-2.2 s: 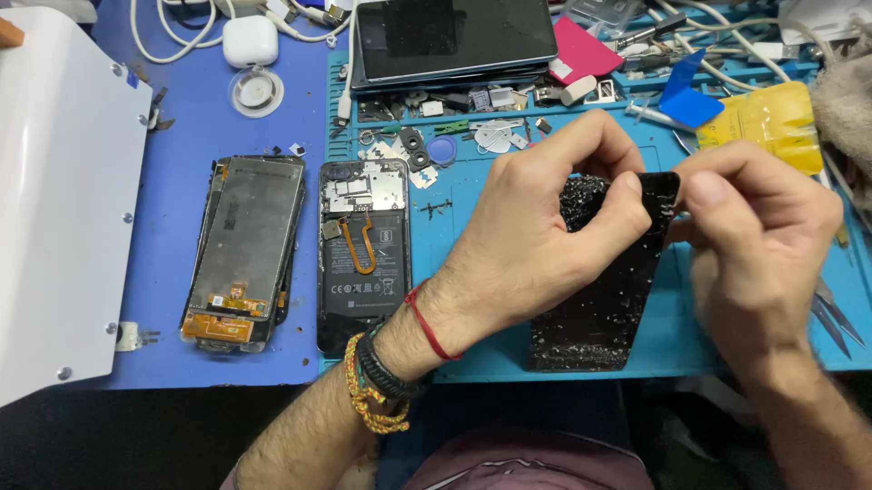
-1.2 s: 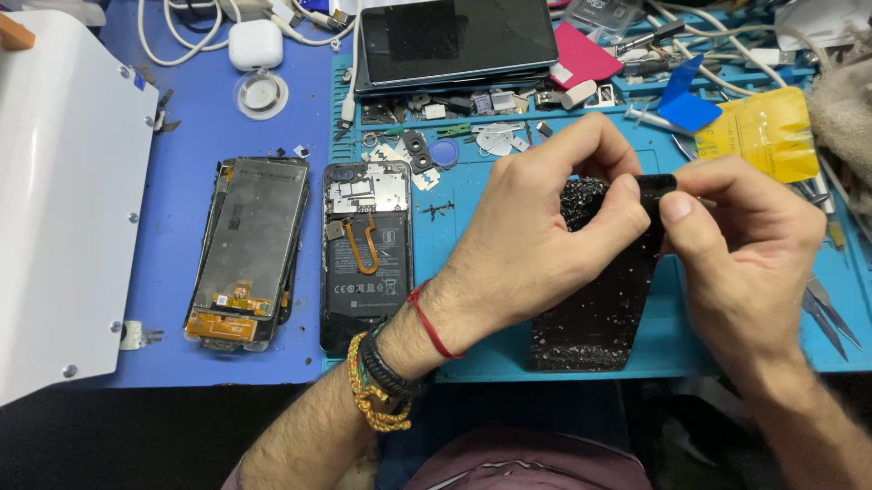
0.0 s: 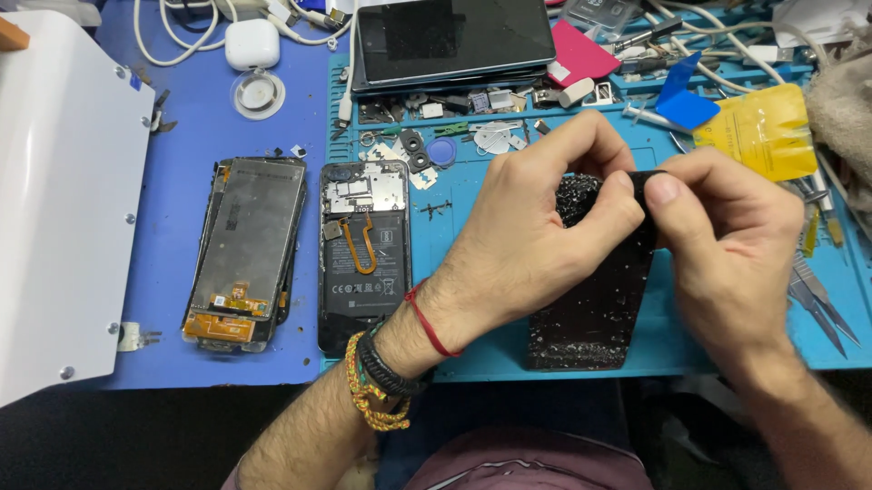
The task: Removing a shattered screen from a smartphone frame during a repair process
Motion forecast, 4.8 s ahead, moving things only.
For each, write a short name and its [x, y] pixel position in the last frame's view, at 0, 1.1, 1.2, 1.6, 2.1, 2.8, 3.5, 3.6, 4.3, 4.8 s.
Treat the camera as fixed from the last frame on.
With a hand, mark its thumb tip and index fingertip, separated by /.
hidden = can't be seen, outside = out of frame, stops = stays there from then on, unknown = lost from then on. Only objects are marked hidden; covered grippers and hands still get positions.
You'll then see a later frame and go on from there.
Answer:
shattered black phone screen: [597, 268] [597, 269] [597, 269] [597, 269] [598, 269] [596, 270] [599, 272] [601, 271] [624, 291] [614, 288]
left hand: [629, 181]/[617, 189] [668, 192]/[623, 196] [658, 188]/[617, 196] [639, 194]/[623, 196] [623, 206]/[618, 194] [620, 204]/[617, 197] [666, 184]/[628, 194] [661, 191]/[622, 192] [607, 140]/[620, 149] [571, 109]/[614, 147]
right hand: [657, 178]/[652, 206] [652, 197]/[657, 191] [646, 215]/[650, 195] [652, 185]/[650, 200] [663, 178]/[655, 207] [650, 181]/[649, 199] [665, 211]/[655, 202] [660, 217]/[650, 198] [662, 173]/[649, 193] [671, 177]/[652, 192]

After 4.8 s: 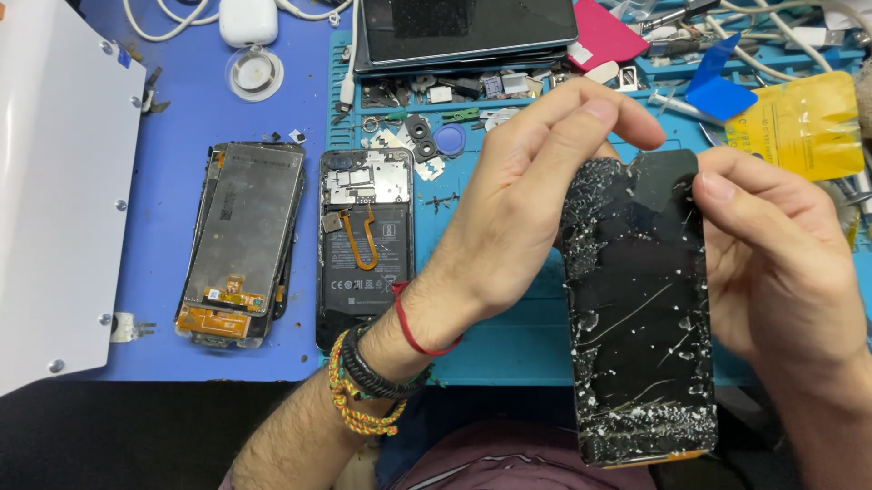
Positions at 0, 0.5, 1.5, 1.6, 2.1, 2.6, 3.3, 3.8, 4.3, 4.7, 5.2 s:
shattered black phone screen: [636, 302] [624, 247] [665, 205] [646, 224] [629, 283] [631, 283] [630, 286] [629, 285] [627, 286] [625, 298] [634, 303]
left hand: [605, 105]/[650, 149] [670, 148]/[656, 151] [660, 59]/[692, 88] [657, 76]/[686, 113] [680, 205]/[646, 198] [690, 219]/[648, 204] [663, 207]/[633, 203] [673, 200]/[642, 196] [636, 202]/[639, 193] [664, 209]/[651, 198] [657, 212]/[650, 204]
right hand: [709, 182]/[685, 198] [729, 171]/[709, 171] unknown

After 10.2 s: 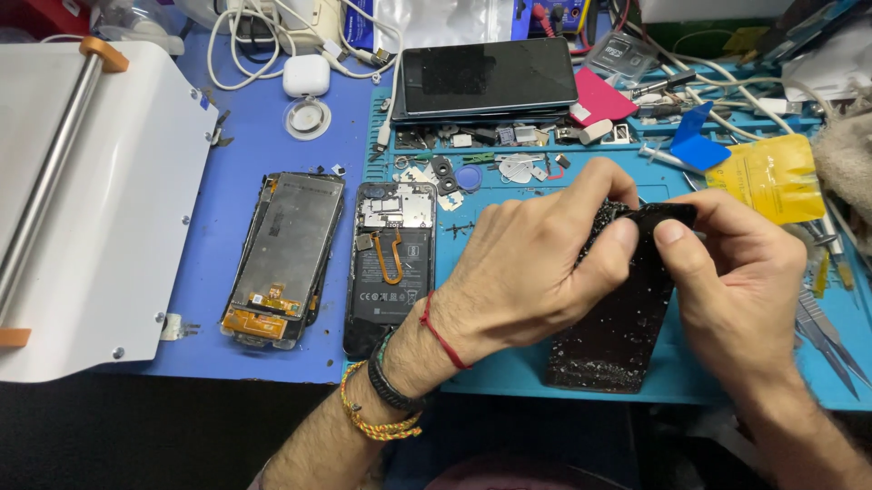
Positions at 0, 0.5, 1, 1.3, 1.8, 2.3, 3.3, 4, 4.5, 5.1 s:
left hand: [628, 227]/[617, 208] [629, 223]/[618, 207] [616, 216]/[610, 217] [637, 235]/[614, 206] [618, 210]/[613, 214] [623, 214]/[607, 219] [632, 230]/[621, 215] [622, 223]/[610, 213] [632, 221]/[607, 210] [611, 197]/[612, 211]

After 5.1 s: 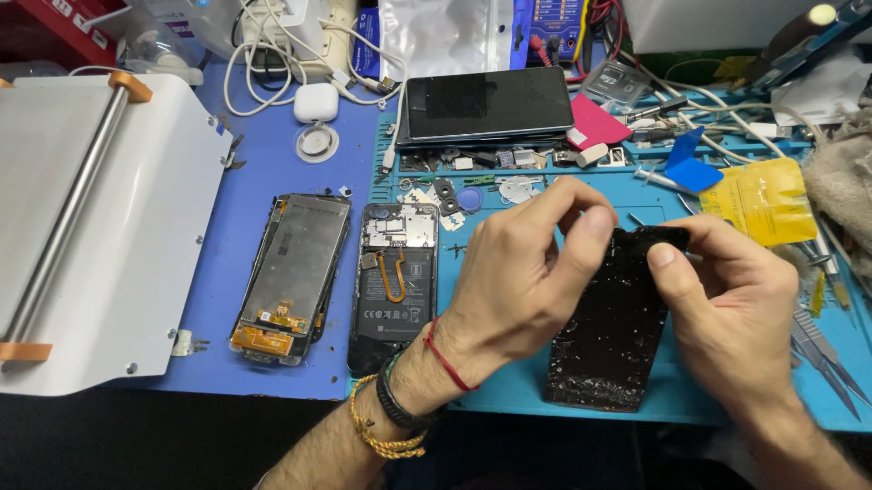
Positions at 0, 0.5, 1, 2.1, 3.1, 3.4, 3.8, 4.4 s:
left hand: [601, 219]/[605, 231] [602, 227]/[600, 239] [612, 232]/[597, 237] [607, 234]/[609, 210] [619, 235]/[606, 236] [600, 231]/[607, 228] [620, 242]/[603, 238] [638, 247]/[610, 231]

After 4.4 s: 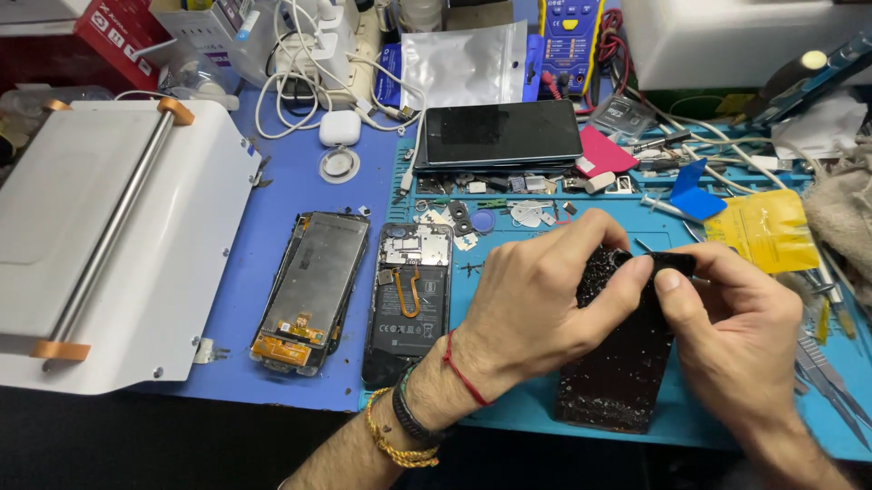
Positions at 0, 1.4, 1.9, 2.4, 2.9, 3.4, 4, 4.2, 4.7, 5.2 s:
left hand: [641, 268]/[615, 253] [628, 261]/[605, 267] [611, 248]/[612, 257] [618, 253]/[606, 264] [624, 258]/[617, 257] [602, 227]/[604, 257] [624, 250]/[615, 254] [621, 247]/[616, 248] [611, 250]/[621, 228] [629, 233]/[612, 254]

